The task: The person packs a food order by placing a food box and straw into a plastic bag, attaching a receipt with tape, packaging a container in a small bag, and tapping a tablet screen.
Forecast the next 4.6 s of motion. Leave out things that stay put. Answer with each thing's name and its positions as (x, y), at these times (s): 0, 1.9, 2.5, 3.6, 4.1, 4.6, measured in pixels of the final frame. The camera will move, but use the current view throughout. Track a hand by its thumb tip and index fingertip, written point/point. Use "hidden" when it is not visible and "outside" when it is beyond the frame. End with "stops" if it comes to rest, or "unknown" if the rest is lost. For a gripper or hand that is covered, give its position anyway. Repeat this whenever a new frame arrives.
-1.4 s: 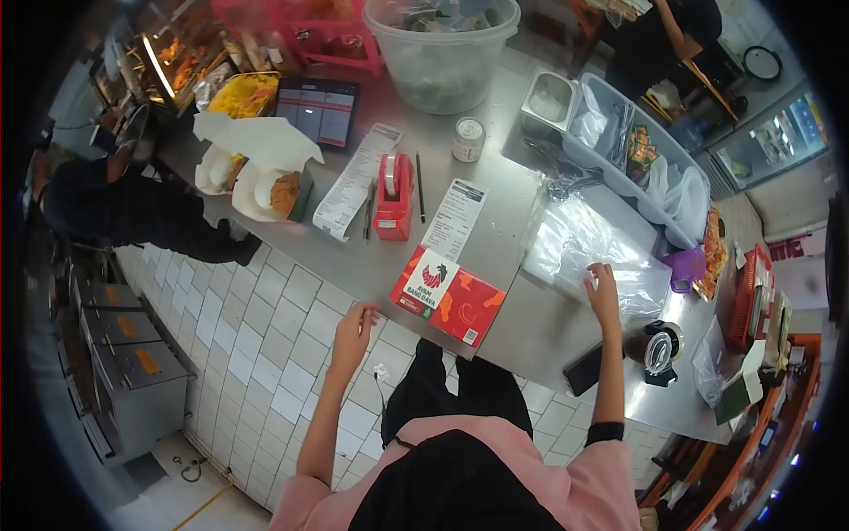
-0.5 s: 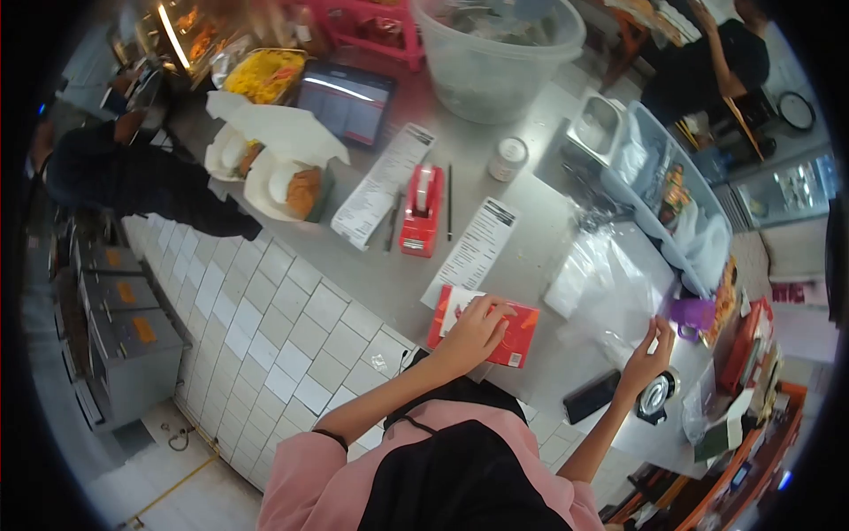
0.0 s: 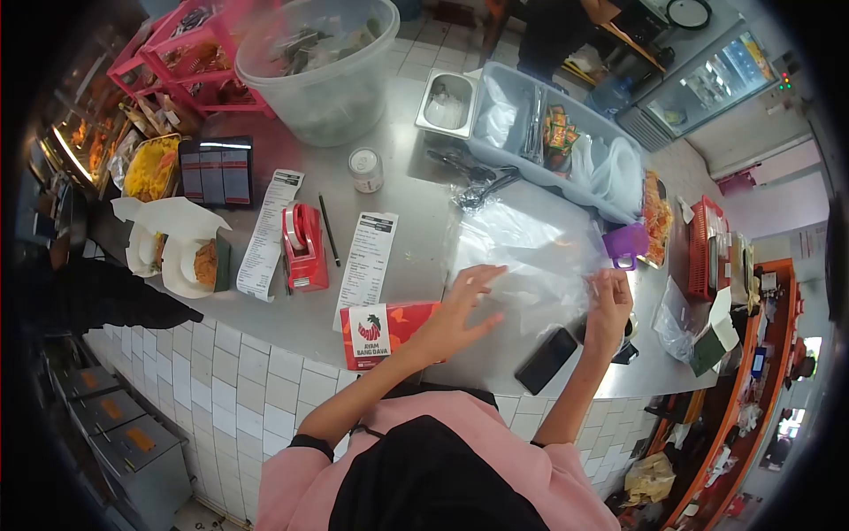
clear plastic bag: (544, 285) (518, 252) (433, 360) (462, 328) (399, 374) (327, 420)
left hand: (495, 309)/(501, 280) (484, 275)/(547, 262) (317, 464)/(446, 421) (418, 410)/(426, 387) unknown
right hand: (605, 273)/(600, 272) (587, 311)/(581, 293) (438, 355)/(440, 337) (443, 350)/(447, 343) unknown

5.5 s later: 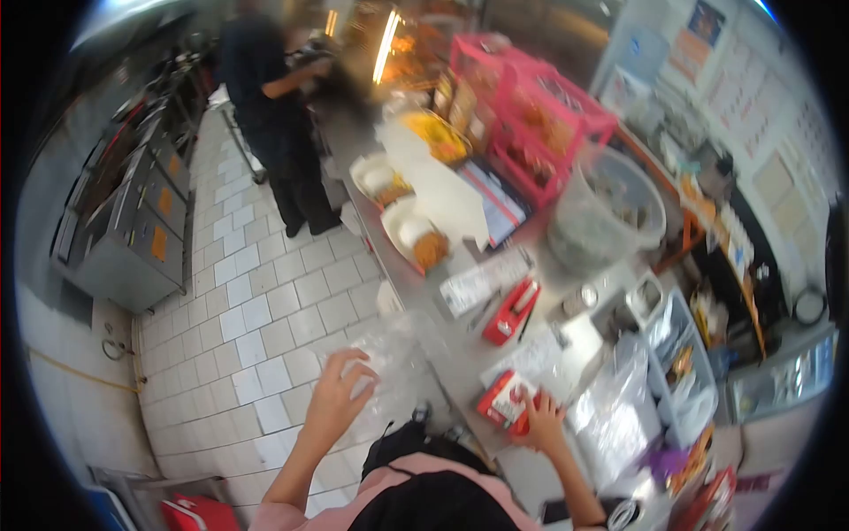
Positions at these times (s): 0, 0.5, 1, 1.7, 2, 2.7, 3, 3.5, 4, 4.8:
red food box: (515, 404) (591, 405) (581, 431) (536, 438) (544, 441) (547, 427) stops
clear plastic bag: (395, 372) (482, 379) (595, 451) (566, 439) (581, 456) (634, 422) (612, 413) (599, 406) (594, 412) (584, 411)
left hand: (372, 385)/(372, 376) (544, 402)/(540, 393) (576, 407)/(582, 400) (566, 456)/(580, 450) (590, 503)/(611, 504) (612, 397)/(618, 383) (577, 417)/(588, 405) (565, 399)/(559, 395) (560, 400)/(555, 398) (556, 412)/(553, 408)
right hand: (511, 441)/(523, 390) (584, 443)/(621, 391) (567, 485)/(631, 424) (533, 473)/(553, 430) (543, 460)/(553, 427) (655, 501)/(654, 487) (669, 333)/(672, 338) (682, 336)/(685, 339) (685, 370)/(685, 368) (638, 378)/(637, 367)

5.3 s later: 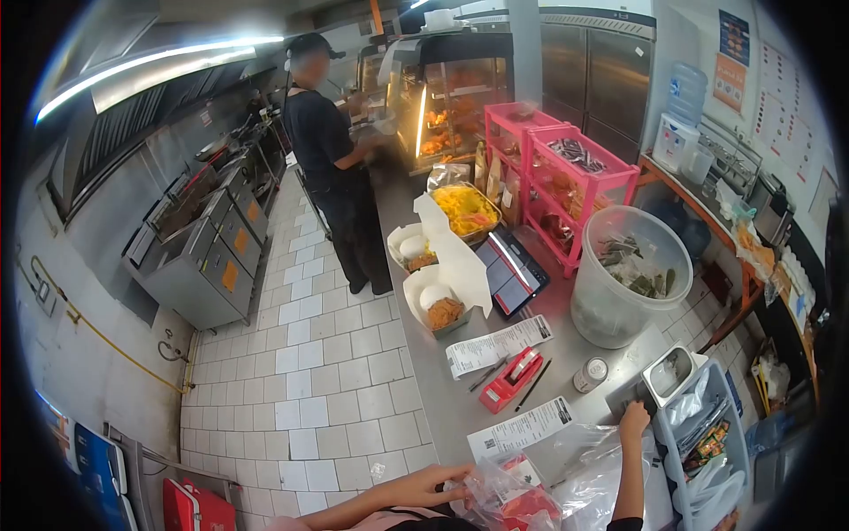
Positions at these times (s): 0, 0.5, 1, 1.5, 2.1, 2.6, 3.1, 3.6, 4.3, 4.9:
clear plastic bag: (504, 494) (499, 501) (501, 501) (506, 502) (517, 509) (517, 508) (507, 499) (508, 499) (531, 505) (529, 511)
black plastic spoon: hidden hidden hidden (597, 485) (533, 498) (501, 496) (510, 493) (513, 499) (517, 506) (517, 506)
black plastic spoon: hidden hidden hidden (667, 464) (604, 477) (648, 483) (562, 489) (705, 461) (629, 452) (629, 452)
left hand: (471, 490)/(481, 483) (453, 497)/(469, 484) (450, 500)/(467, 488) (470, 516)/(490, 486) (482, 510)/(494, 494) (486, 515)/(500, 490) (482, 500)/(490, 474) (473, 497)/(489, 485) (491, 495)/(509, 480) (493, 476)/(500, 477)
right hand: (629, 412)/(632, 410) (670, 408)/(674, 412) (708, 427)/(710, 422) (652, 499)/(657, 489) (536, 510)/(543, 500) (630, 513)/(638, 496) (490, 515)/(504, 523) (648, 493)/(657, 488) outside outside

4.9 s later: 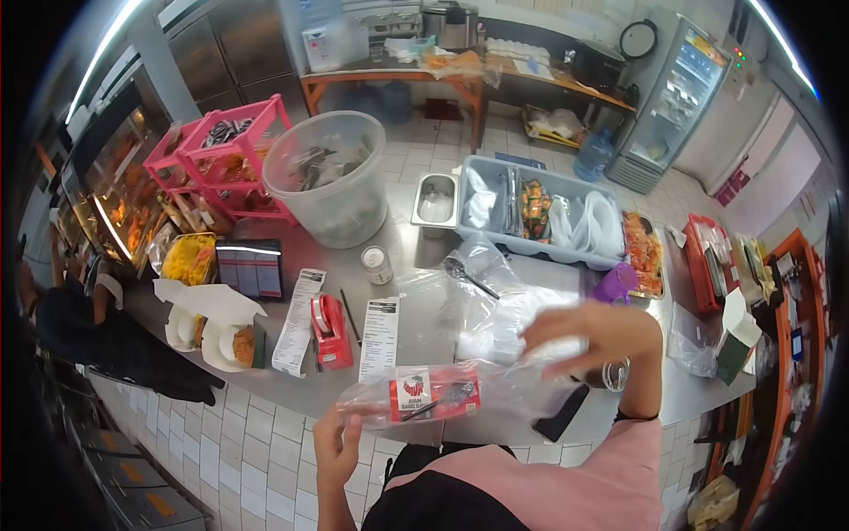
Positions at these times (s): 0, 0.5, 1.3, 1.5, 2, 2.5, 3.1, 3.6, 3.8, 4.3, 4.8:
clear plastic bag: (444, 396) (426, 415) (443, 418) (443, 418) (443, 418) (443, 418) (436, 414) (417, 416) (425, 418) (447, 407) (456, 391)
bundle of black wrapped straws: (512, 200) (512, 200) (488, 238) (443, 311) (471, 342) (440, 324) (517, 203) stops
single black wrapped straw: hidden hidden hidden hidden (445, 357) (524, 295) (557, 265) (361, 461) (387, 433) (407, 413) hidden
left hand: (361, 415)/(370, 408) (339, 439)/(340, 444) (401, 366)/(389, 335) (455, 352)/(428, 323) (456, 387)/(436, 347) (439, 370)/(422, 342) (407, 464)/(400, 443) (367, 439)/(359, 428) (379, 455)/(372, 441) (363, 449)/(350, 428) (453, 410)/(449, 389)
right hand: (549, 366)/(539, 353) (548, 223)/(553, 217) (508, 294)/(510, 276) (466, 380)/(457, 354) (490, 347)/(487, 335) (465, 372)/(464, 334) (524, 218)/(528, 219) (431, 454)/(423, 423) (411, 430)/(414, 418) (548, 436)/(542, 395) (464, 419)/(465, 391)

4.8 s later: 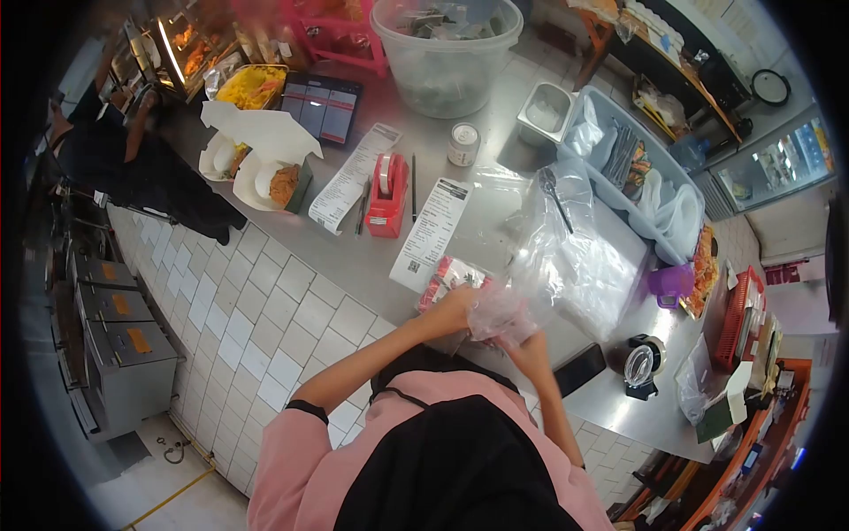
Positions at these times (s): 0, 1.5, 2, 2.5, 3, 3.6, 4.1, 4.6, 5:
red food box: (464, 295) (473, 275) (458, 315) (461, 312) (461, 312) (461, 312) (461, 312) (461, 312) (468, 315)
clear plastic bag: (494, 308) (497, 295) (482, 304) (469, 324) (468, 316) (478, 316) (473, 321) (474, 300) (470, 287)
small white sachet: hidden hidden hidden hidden hidden (563, 116) (512, 307) hidden hidden
left hand: (489, 327)/(494, 303) (436, 279)/(467, 287) (462, 303)/(458, 261) (464, 329)/(468, 309) (465, 321)/(470, 305) (463, 319)/(472, 301) (462, 325)/(470, 306) (462, 308)/(463, 292) (466, 301)/(454, 291)
right hand: (497, 342)/(509, 312) (497, 297)/(504, 275) (464, 313)/(475, 286) (535, 152)/(536, 138) (537, 110)/(543, 108) (547, 120)/(545, 118) (493, 311)/(490, 301) (481, 327)/(479, 311) (463, 311)/(472, 301)

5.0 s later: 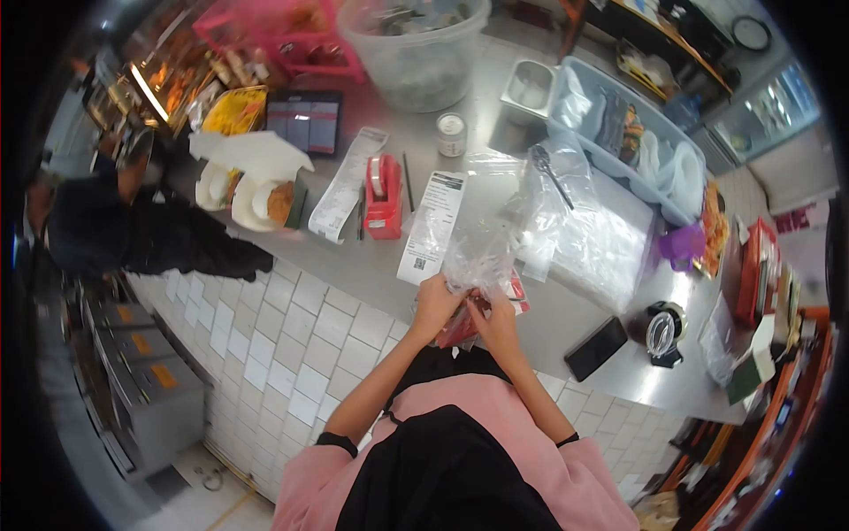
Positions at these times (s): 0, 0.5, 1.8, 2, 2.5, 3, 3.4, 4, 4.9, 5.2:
clear plastic bag: (478, 276) (471, 287) (481, 297) (480, 293) (496, 302) (453, 296) (470, 285) stops
printed paper receipt: (431, 226) (431, 226) (431, 226) (431, 226) (431, 226) (431, 226) (351, 274) (270, 298) (325, 268) (311, 281)
piece of clear tape: hidden hidden hidden hidden hidden hidden hidden hidden (377, 241) (402, 244)
left hand: (475, 292)/(461, 282) (470, 306)/(465, 283) (462, 316)/(472, 290) (459, 317)/(473, 289) (466, 305)/(472, 279) (417, 265)/(402, 244) (319, 293)/(312, 269) (215, 268)/(232, 254) (295, 238)/(314, 234) (287, 247)/(302, 234)
right hand: (473, 301)/(480, 290) (493, 295)/(494, 289) (495, 305)/(491, 299) (496, 304)/(493, 297) (505, 294)/(506, 291) (517, 280)/(518, 275) (348, 300)/(351, 286) (377, 211)/(383, 210) (375, 250)/(377, 261) (392, 245)/(396, 259)

